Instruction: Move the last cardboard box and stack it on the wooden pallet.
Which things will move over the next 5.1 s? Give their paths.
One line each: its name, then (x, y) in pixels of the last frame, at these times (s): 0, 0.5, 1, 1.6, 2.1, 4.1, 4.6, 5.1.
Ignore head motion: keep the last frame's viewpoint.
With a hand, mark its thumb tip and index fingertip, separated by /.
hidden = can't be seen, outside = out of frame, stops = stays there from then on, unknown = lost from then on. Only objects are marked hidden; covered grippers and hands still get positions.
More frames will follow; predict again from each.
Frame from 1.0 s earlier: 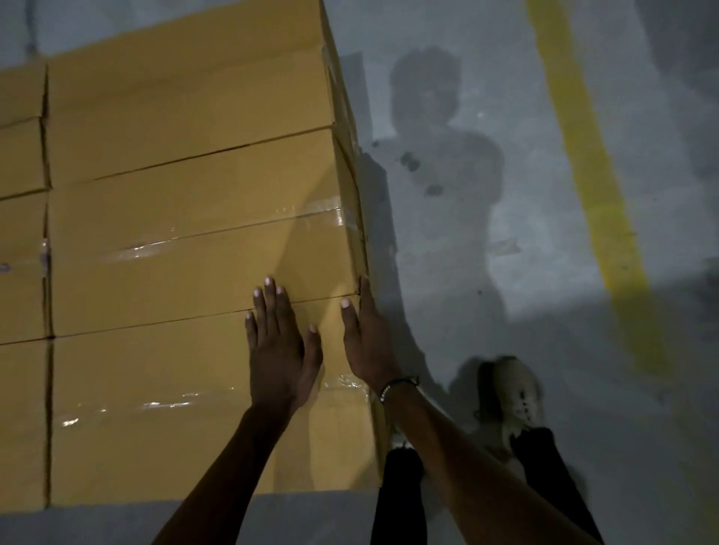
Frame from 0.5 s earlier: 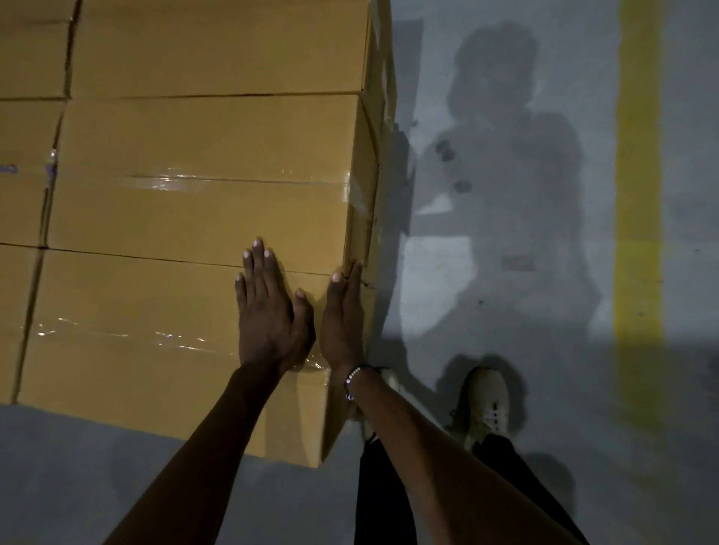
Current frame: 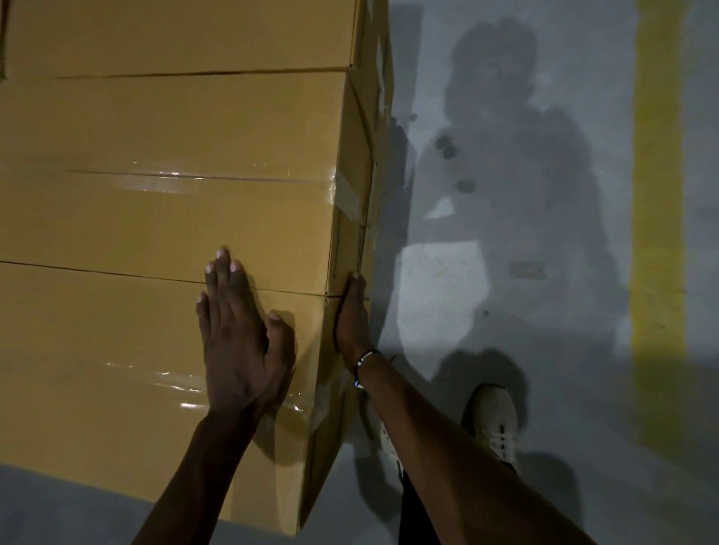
taped brown cardboard box: (135, 376) (131, 374) (148, 375) (148, 375) (148, 375) hidden hidden (84, 390)
taped brown cardboard box: (163, 175) (163, 175) (141, 173) (150, 178) (177, 184) hidden (149, 176) (149, 176)
left hand: (273, 312)/(233, 263) (274, 314)/(235, 264) (302, 212)/(255, 164) (339, 174)/(286, 120) (337, 175)/(285, 118) unknown
right hand: (353, 271)/(347, 278) (344, 263)/(339, 268) (315, 78)/(368, 65) (317, 98)/(356, 79) (347, 145)/(356, 165) unknown

